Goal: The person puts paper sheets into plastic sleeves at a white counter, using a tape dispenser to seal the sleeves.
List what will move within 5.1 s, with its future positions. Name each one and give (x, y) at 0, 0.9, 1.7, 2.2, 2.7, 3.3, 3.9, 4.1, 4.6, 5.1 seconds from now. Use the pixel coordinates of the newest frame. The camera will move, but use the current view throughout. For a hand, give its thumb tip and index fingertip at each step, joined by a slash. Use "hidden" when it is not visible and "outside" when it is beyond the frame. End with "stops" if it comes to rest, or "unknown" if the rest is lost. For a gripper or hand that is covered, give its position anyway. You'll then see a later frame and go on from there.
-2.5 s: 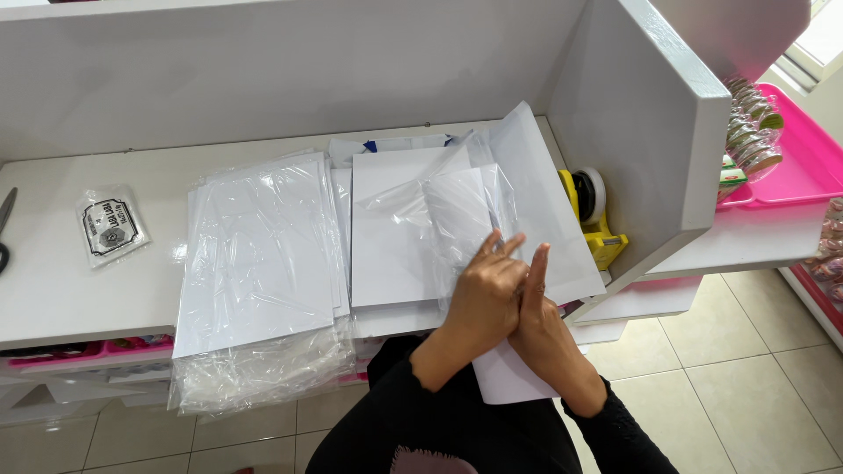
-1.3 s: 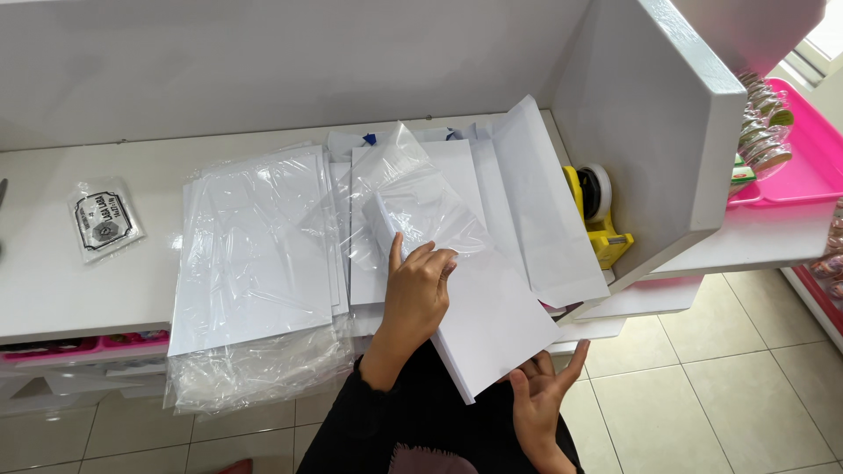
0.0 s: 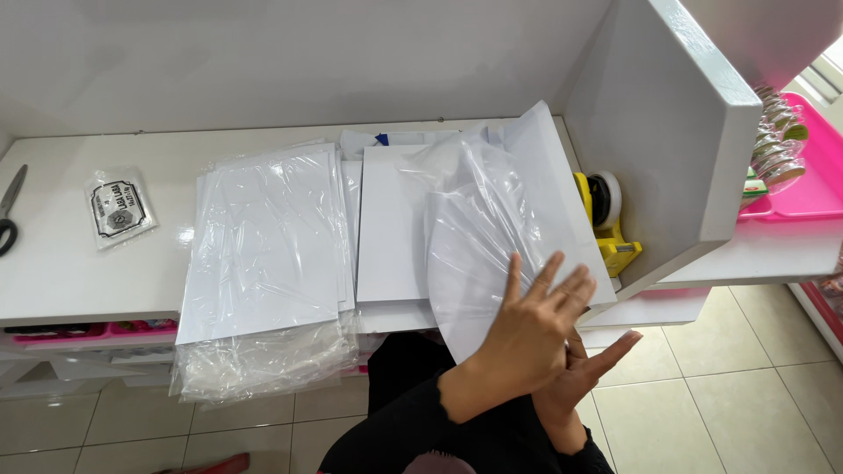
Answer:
batch of white paper sheets: (498, 257) (503, 253) (512, 235) (505, 244) (520, 197) (478, 250) (490, 244) (484, 243) (475, 262) (402, 233)
clear plastic sleeve: (481, 217) (466, 179) (502, 209) (506, 211) (516, 163) (472, 214) (495, 255) (494, 254) (483, 271) (412, 254)
left hand: (562, 331)/(594, 278) (439, 253)/(425, 249) (499, 315)/(491, 301) (431, 282)/(437, 317) (443, 287)/(440, 316) (443, 297)/(439, 300) (487, 371)/(508, 370) (498, 385)/(519, 384) (455, 322)/(461, 316) (375, 307)/(360, 345)
right hand: (628, 334)/(564, 327) (571, 341)/(626, 321) (560, 327)/(558, 325) (557, 347)/(564, 341) (561, 321)/(575, 308) (529, 312)/(524, 317) (532, 302)/(543, 294) (536, 290)/(536, 313) (526, 312)/(536, 299) (556, 323)/(602, 294)

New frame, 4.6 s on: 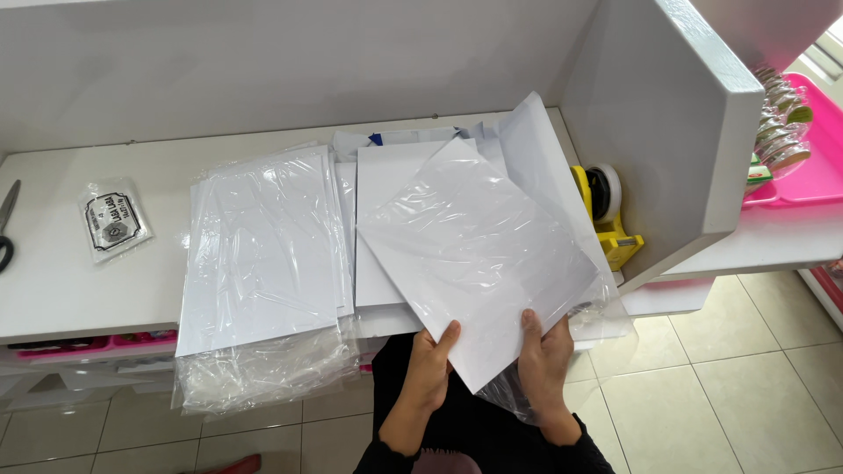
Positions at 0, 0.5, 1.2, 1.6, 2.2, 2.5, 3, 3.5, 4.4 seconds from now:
batch of white paper sheets: (477, 261) (402, 235) (258, 245) (265, 249) stops
clear plastic sleeve: (485, 270) (412, 255) (261, 272) (264, 266) stops
left hand: (458, 323)/(464, 316) (376, 311)/(363, 350) (204, 274)/(195, 277) (244, 197)/(210, 183) (449, 166)/(435, 155) (447, 160)/(432, 133) (437, 163)/(422, 148) (428, 168)/(427, 154) (431, 162)/(423, 145)
right hand: (530, 311)/(539, 297) (560, 322)/(607, 292) (613, 309)/(623, 282) (591, 209)/(592, 182) (460, 166)/(478, 139) (455, 159)/(472, 141) (480, 142)/(484, 123) (466, 154)/(465, 138) (476, 145)/(474, 129)

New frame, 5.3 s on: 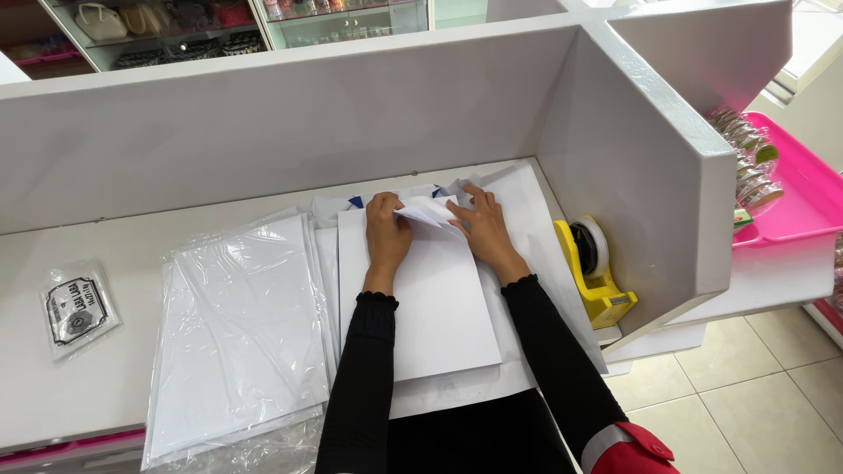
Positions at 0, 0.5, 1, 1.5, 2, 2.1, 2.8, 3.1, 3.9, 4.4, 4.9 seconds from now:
left hand: (398, 221)/(401, 214) (393, 220)/(390, 204) (395, 224)/(388, 201) (394, 222)/(394, 206) stops
right hand: (450, 221)/(448, 205) (445, 218)/(450, 200) (455, 205)/(456, 188) (450, 208)/(445, 194) (447, 221)/(440, 213) (450, 208)/(444, 195) (458, 203)/(455, 184) (451, 222)/(447, 205) (451, 207)/(444, 196) (447, 216)/(440, 206) (452, 222)/(445, 211)

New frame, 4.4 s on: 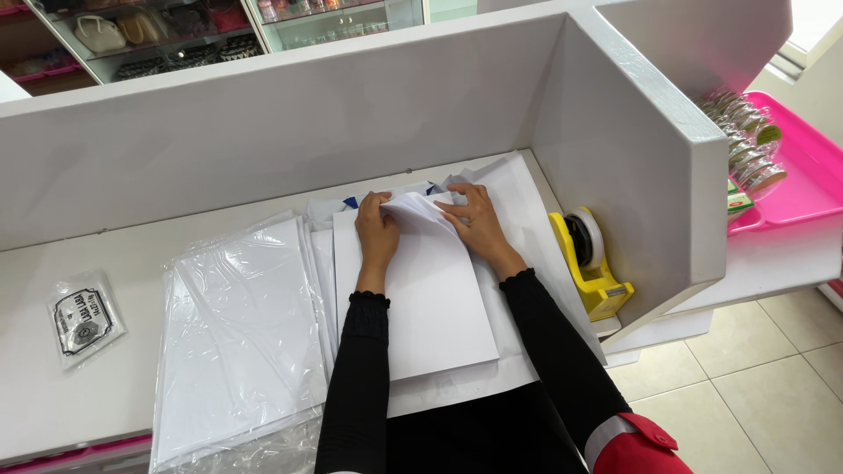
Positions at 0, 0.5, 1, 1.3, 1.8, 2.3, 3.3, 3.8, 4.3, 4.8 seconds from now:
right hand: (441, 214)/(435, 205) (447, 220)/(440, 208) (449, 217)/(445, 199) (447, 204)/(441, 187) (441, 215)/(431, 205) (447, 219)/(440, 204) (444, 213)/(448, 192) (451, 199)/(447, 182) (442, 208)/(436, 197) (450, 214)/(445, 200)

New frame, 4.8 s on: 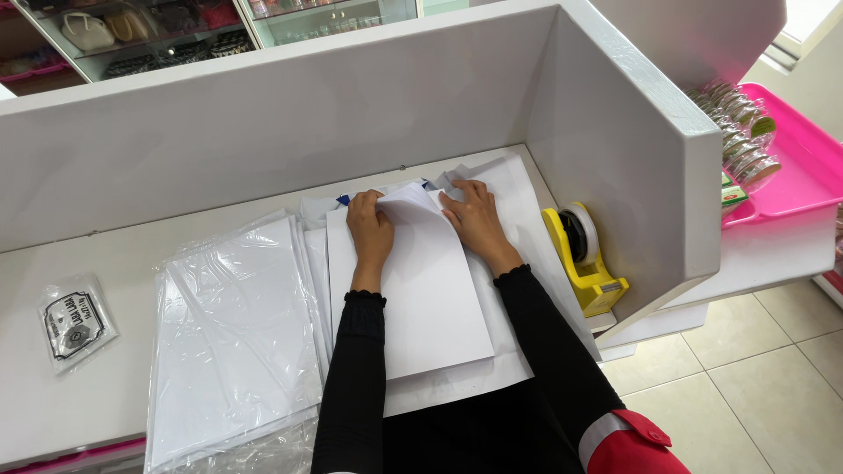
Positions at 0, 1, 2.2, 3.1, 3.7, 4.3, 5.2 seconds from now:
batch of white paper sheets: (418, 280) (413, 280) (400, 234) (433, 251) (451, 276) (464, 268) (575, 213)
white and blue paper ream wrapper: (526, 234) (526, 234) (526, 234) (526, 234) (526, 234) (526, 234) (440, 249)
left hand: (375, 215)/(384, 204) (380, 217)/(376, 188) (336, 253)/(342, 244) (424, 317)/(411, 266) (482, 327)/(441, 281) (523, 375)/(506, 339) (520, 331)/(518, 300)
right hand: (444, 211)/(439, 197) (438, 221)/(448, 174) (485, 204)/(519, 143) (406, 329)/(470, 233) (478, 283)/(495, 213) (473, 279)/(495, 216) (588, 226)/(680, 141)

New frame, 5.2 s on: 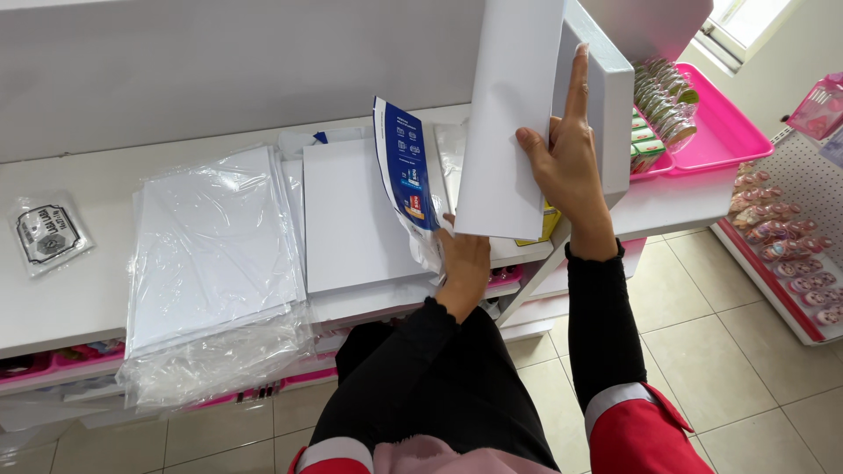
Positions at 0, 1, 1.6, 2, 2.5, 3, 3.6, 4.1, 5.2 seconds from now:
batch of white paper sheets: (511, 116) (516, 112) (541, 195) (546, 200) (599, 263) (573, 330) (602, 350) (561, 323) (470, 249)
clear plastic sleeve: hidden hidden (479, 186) (496, 168) (501, 127) (502, 217) (521, 179) (546, 148) (364, 232)
white and blue paper ream wrapper: (408, 178) (426, 187) (424, 189) (442, 143) stops
left hand: (473, 253)/(473, 228) (474, 213)/(480, 209) (478, 157)/(474, 162) (505, 109)/(494, 122) (479, 41)/(478, 59) (520, 173)/(519, 186) (518, 151)/(513, 162) (521, 104)/(521, 121) (308, 169)/(289, 149)
right hand: (521, 129)/(584, 53) (525, 137)/(585, 66) (542, 221)/(571, 134) (553, 225)/(593, 151) (617, 307)/(692, 219) (574, 349)/(589, 273) (637, 400)/(651, 316) (571, 337)/(591, 264) (485, 255)/(506, 197)

